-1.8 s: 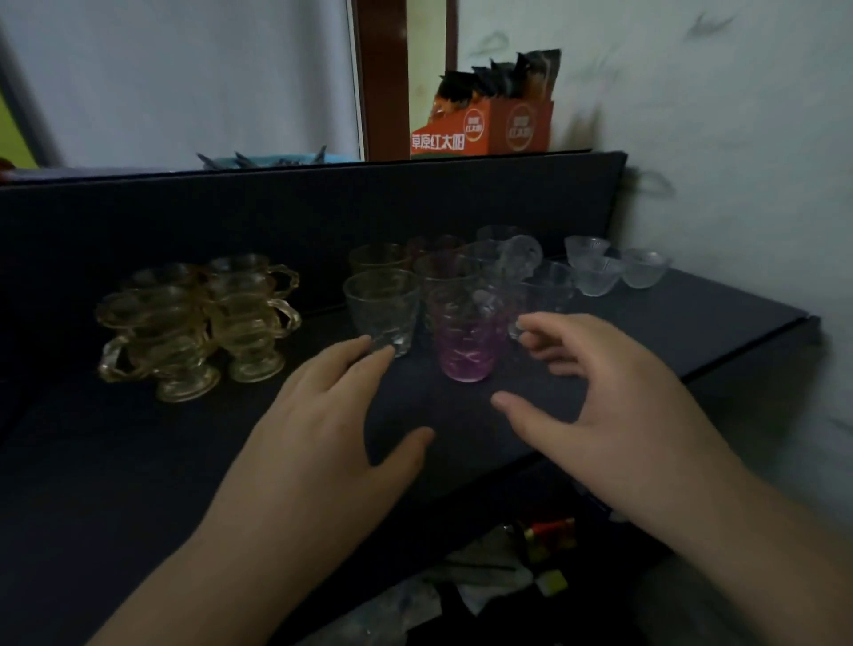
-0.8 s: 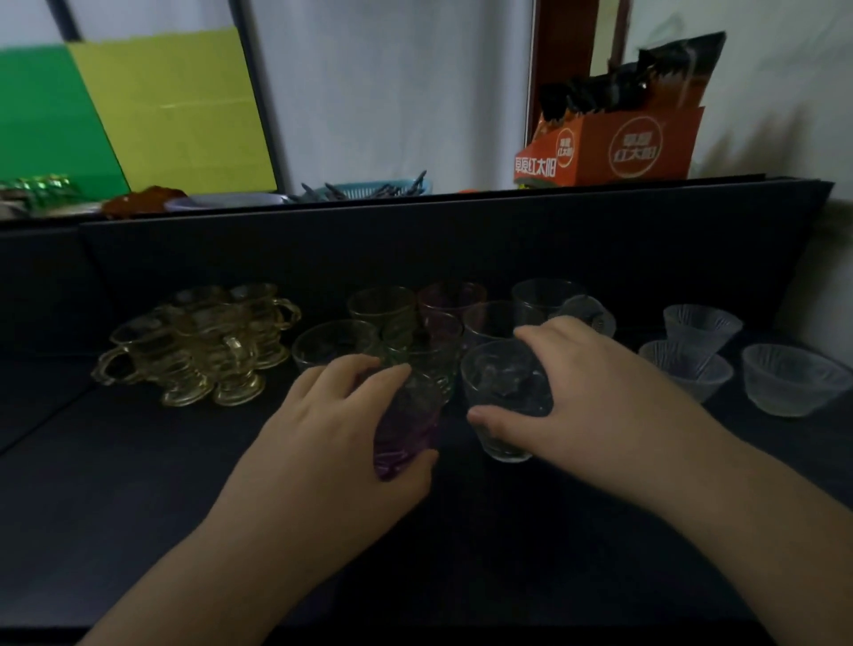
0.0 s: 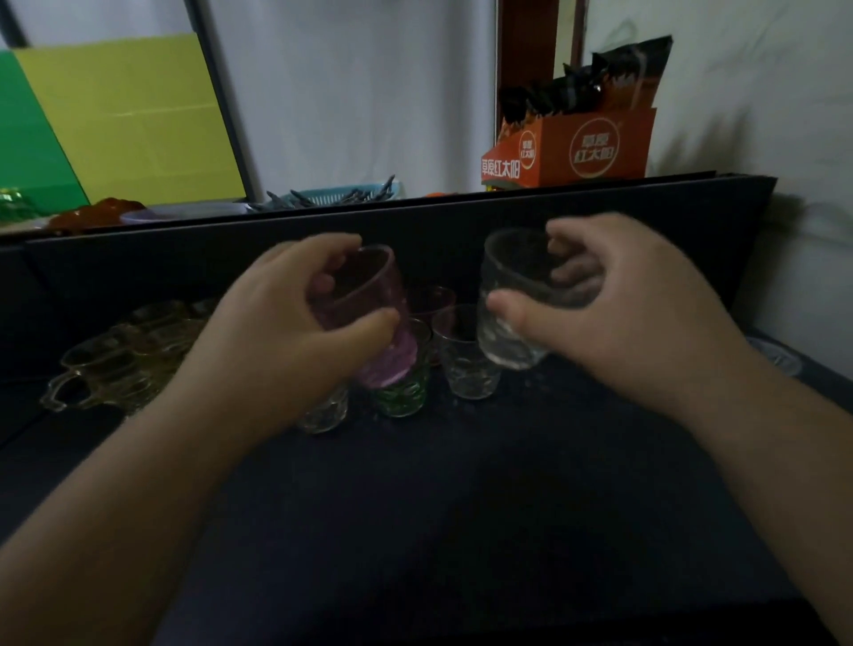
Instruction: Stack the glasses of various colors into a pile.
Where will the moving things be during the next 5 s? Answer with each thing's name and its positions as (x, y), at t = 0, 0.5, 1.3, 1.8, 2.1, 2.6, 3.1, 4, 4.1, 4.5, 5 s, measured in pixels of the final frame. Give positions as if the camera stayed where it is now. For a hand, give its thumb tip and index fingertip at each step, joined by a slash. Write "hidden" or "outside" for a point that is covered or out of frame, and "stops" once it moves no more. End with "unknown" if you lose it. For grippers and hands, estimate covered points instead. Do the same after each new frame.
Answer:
purple glass: (369, 313) (397, 331) (407, 363) (397, 367) stops
clear glass: (522, 296) (468, 313) (492, 361) (498, 357) stops
clear glass: (323, 406) (323, 406) (323, 406) (323, 406) (312, 365) (310, 368) (325, 362) (321, 367) (321, 365) (313, 361) (299, 354)
pink glass: (429, 313) (429, 313) (429, 313) (429, 313) (429, 313) (429, 313) (429, 313) (414, 307) (413, 308) (411, 289) (333, 273)
left hand: (401, 325)/(372, 230) (428, 345)/(405, 287) (444, 387)/(419, 303) (325, 393)/(334, 308) (340, 393)/(334, 316) (341, 397)/(322, 310) (350, 393)/(333, 312) (351, 392)/(327, 307) (350, 392)/(327, 306) (345, 390)/(318, 304) (332, 386)/(299, 299)
right hand: (492, 306)/(527, 243) (428, 312)/(487, 251) (454, 383)/(486, 316) (503, 262)/(503, 228) (426, 274)/(439, 233) (442, 313)/(448, 247) (485, 340)/(480, 272) (397, 321)/(409, 265) (395, 327)/(411, 276) (396, 299)/(410, 250) (310, 274)/(346, 238)

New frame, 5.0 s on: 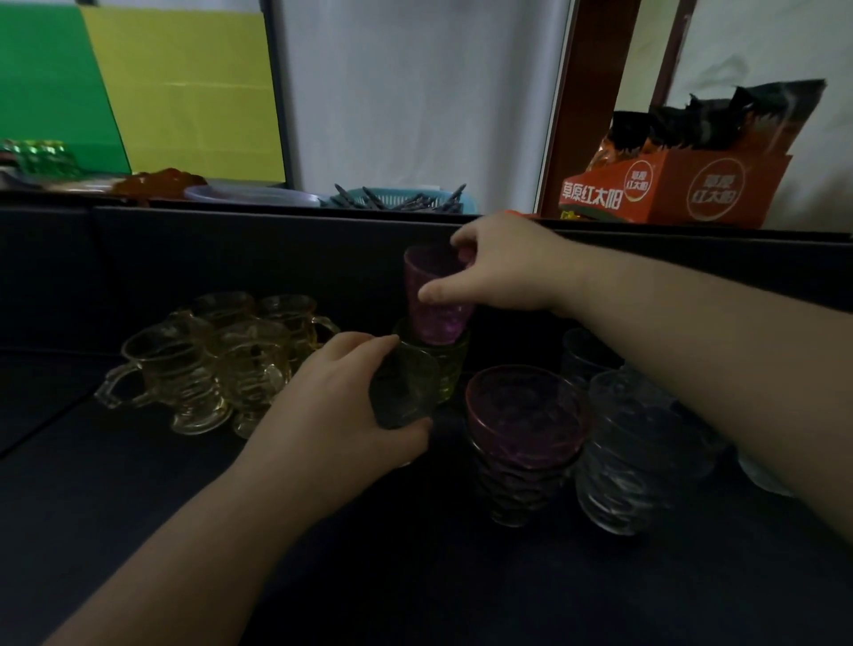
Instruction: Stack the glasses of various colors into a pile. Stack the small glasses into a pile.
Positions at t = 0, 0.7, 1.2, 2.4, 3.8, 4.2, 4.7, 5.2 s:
purple glass: (525, 422) (525, 422) (525, 422) (544, 421) (430, 294) (408, 291) stops
clear glass: (649, 433) (649, 433) (649, 433) (657, 434) (608, 309) (531, 295) (492, 290) (492, 290)
green glass: (516, 491) (516, 491) (516, 491) (535, 505) (434, 331) (408, 324) (421, 325) (421, 325)
clear glass: (622, 499) (622, 499) (622, 499) (637, 508) (596, 350) (526, 331) (488, 325) (488, 325)
clear glass: (404, 386) (391, 372) (589, 248) (646, 350) (592, 380) (520, 360) (486, 353) (486, 353)
pink glass: (439, 293) (448, 334) (448, 334) (448, 334) (436, 362) (409, 348) (424, 354) (424, 354)
yellow glass: (440, 364) (440, 364) (440, 364) hidden (435, 390) (419, 386) (410, 383) (401, 380)
bluish clear glass: (590, 357) (590, 357) (590, 357) (590, 357) (589, 410) (516, 394) (490, 381) (490, 381)
left hand: (438, 430)/(403, 319) (427, 406)/(395, 297) (627, 257)/(600, 176) (630, 497)/(559, 324) (468, 317)/(418, 271) (452, 345)/(364, 291) (474, 356)/(381, 259) (689, 456)/(709, 341)
right hand: (418, 291)/(449, 254) (499, 299)/(516, 240) (682, 368)/(694, 298) (672, 510)/(643, 343) (570, 330)/(629, 273) (490, 349)/(538, 305) (511, 375)/(558, 291) (819, 477)/(817, 389)

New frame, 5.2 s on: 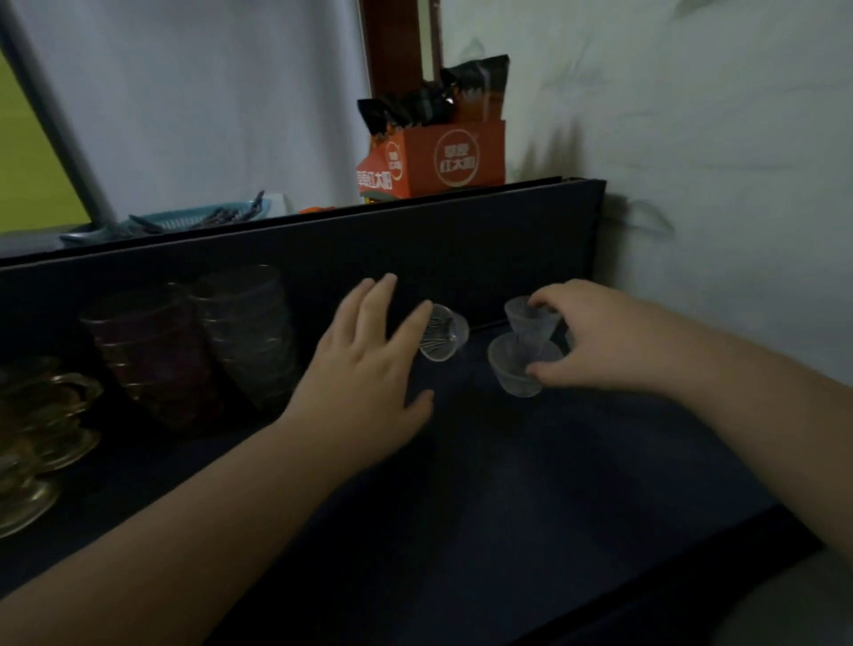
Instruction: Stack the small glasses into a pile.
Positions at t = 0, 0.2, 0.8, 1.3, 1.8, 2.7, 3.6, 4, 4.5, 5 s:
small ribbed glass: (441, 332) (451, 331) (430, 347) (400, 349) (370, 352) hidden (380, 359) stops
small ribbed glass: (522, 365) (532, 369) (523, 380) (507, 380) (433, 321) hidden (379, 344) stops
small ribbed glass: (532, 318) (532, 318) (532, 318) (532, 318) (532, 318) (532, 318) (515, 321) (379, 301) (372, 326) (366, 335)
small ribbed glass: (593, 347) (593, 347) (593, 347) (593, 347) (593, 347) (593, 347) (579, 344) (579, 333) (446, 275) (363, 305)
left hand: (437, 393)/(427, 293) (469, 376)/(464, 287) (449, 364)/(438, 313) (424, 369)/(407, 313) (392, 374)/(359, 313) (439, 368)/(415, 285) (528, 344)/(529, 311) (400, 315)/(366, 281) (392, 336)/(344, 310) (365, 368)/(317, 296)
right hand: (523, 377)/(521, 307) (525, 381)/(518, 304) (506, 415)/(488, 349) (494, 413)/(481, 359) (416, 359)/(418, 305) (458, 312)/(463, 269) (546, 367)/(579, 356) (545, 358)/(556, 321) (413, 299)/(435, 259) (336, 330)/(370, 289)

